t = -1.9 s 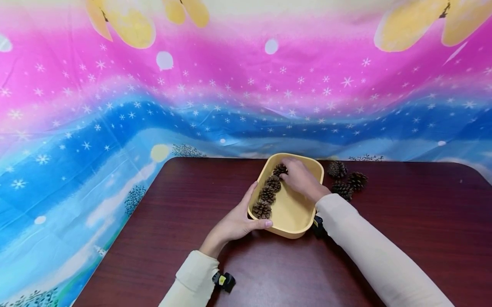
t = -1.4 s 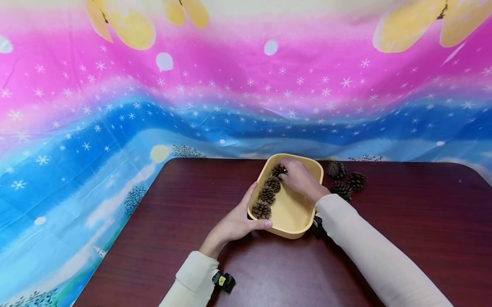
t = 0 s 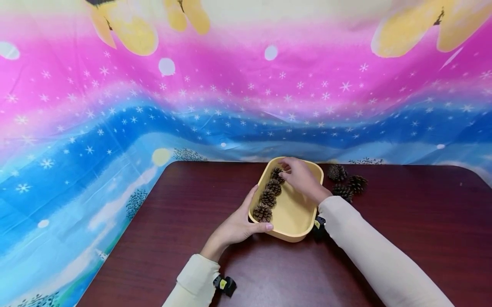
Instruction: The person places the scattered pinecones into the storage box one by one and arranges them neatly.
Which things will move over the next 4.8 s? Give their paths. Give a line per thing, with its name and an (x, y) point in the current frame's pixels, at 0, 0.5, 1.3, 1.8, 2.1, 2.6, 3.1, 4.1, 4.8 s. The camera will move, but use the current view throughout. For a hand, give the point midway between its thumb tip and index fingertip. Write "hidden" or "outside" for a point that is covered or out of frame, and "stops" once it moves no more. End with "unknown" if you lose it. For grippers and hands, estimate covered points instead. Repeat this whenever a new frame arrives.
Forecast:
right hand: (282, 168) (282, 166) (286, 167) (293, 168) (296, 169) (305, 173) (313, 178) (327, 194) (341, 207)

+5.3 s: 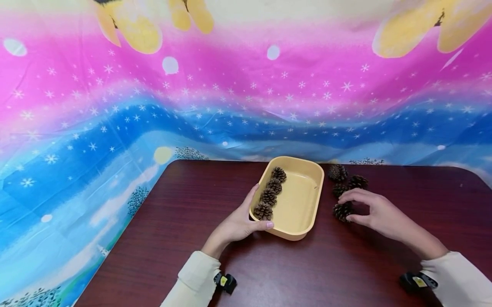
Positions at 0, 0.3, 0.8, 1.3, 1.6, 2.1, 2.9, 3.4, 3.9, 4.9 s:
round brown pinecone: (343, 211) (343, 211) (342, 212) (340, 211) (339, 211) (338, 211) (337, 206) (338, 203) (337, 198) (320, 194)
right hand: (345, 212) (344, 213) (344, 215) (342, 215) (341, 214) (340, 214) (339, 206) (339, 203) (339, 197) (322, 191)

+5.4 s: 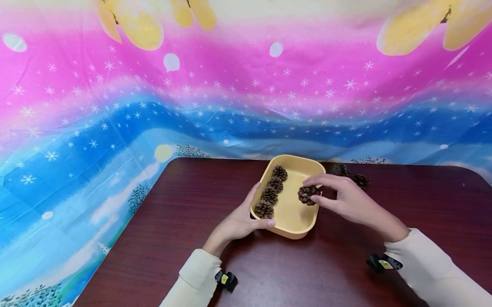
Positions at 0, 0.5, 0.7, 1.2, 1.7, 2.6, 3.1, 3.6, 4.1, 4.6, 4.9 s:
round brown pinecone: (308, 194) (298, 200) (295, 202) (292, 207) (291, 212) (293, 217) stops
right hand: (310, 192) (298, 197) (294, 200) (291, 206) (292, 209) (293, 212) (294, 214) (295, 216) (294, 214) stops

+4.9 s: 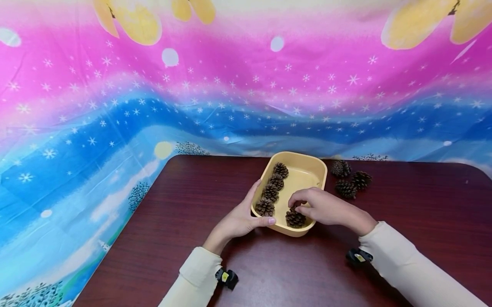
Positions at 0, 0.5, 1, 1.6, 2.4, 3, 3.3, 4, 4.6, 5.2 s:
right hand: (295, 210) (295, 209) (296, 206) (307, 198) (323, 186) (334, 181) (341, 180) (343, 180) (341, 183) (342, 185)

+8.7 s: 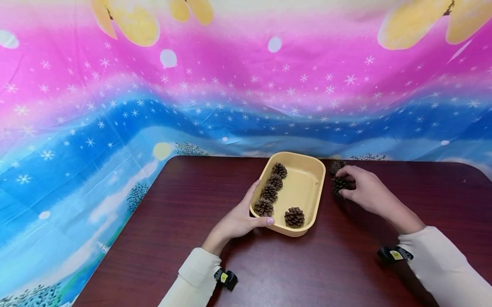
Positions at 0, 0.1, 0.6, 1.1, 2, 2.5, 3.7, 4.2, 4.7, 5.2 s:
dark brown pinecone: (343, 185) (343, 184) (342, 180) (340, 180) (326, 180) (315, 181) (307, 186) (304, 188) (303, 190) (302, 192)
right hand: (340, 183) (341, 183) (338, 179) (336, 180) (324, 180) (313, 180) (303, 186) (302, 185) (302, 186) (301, 189)

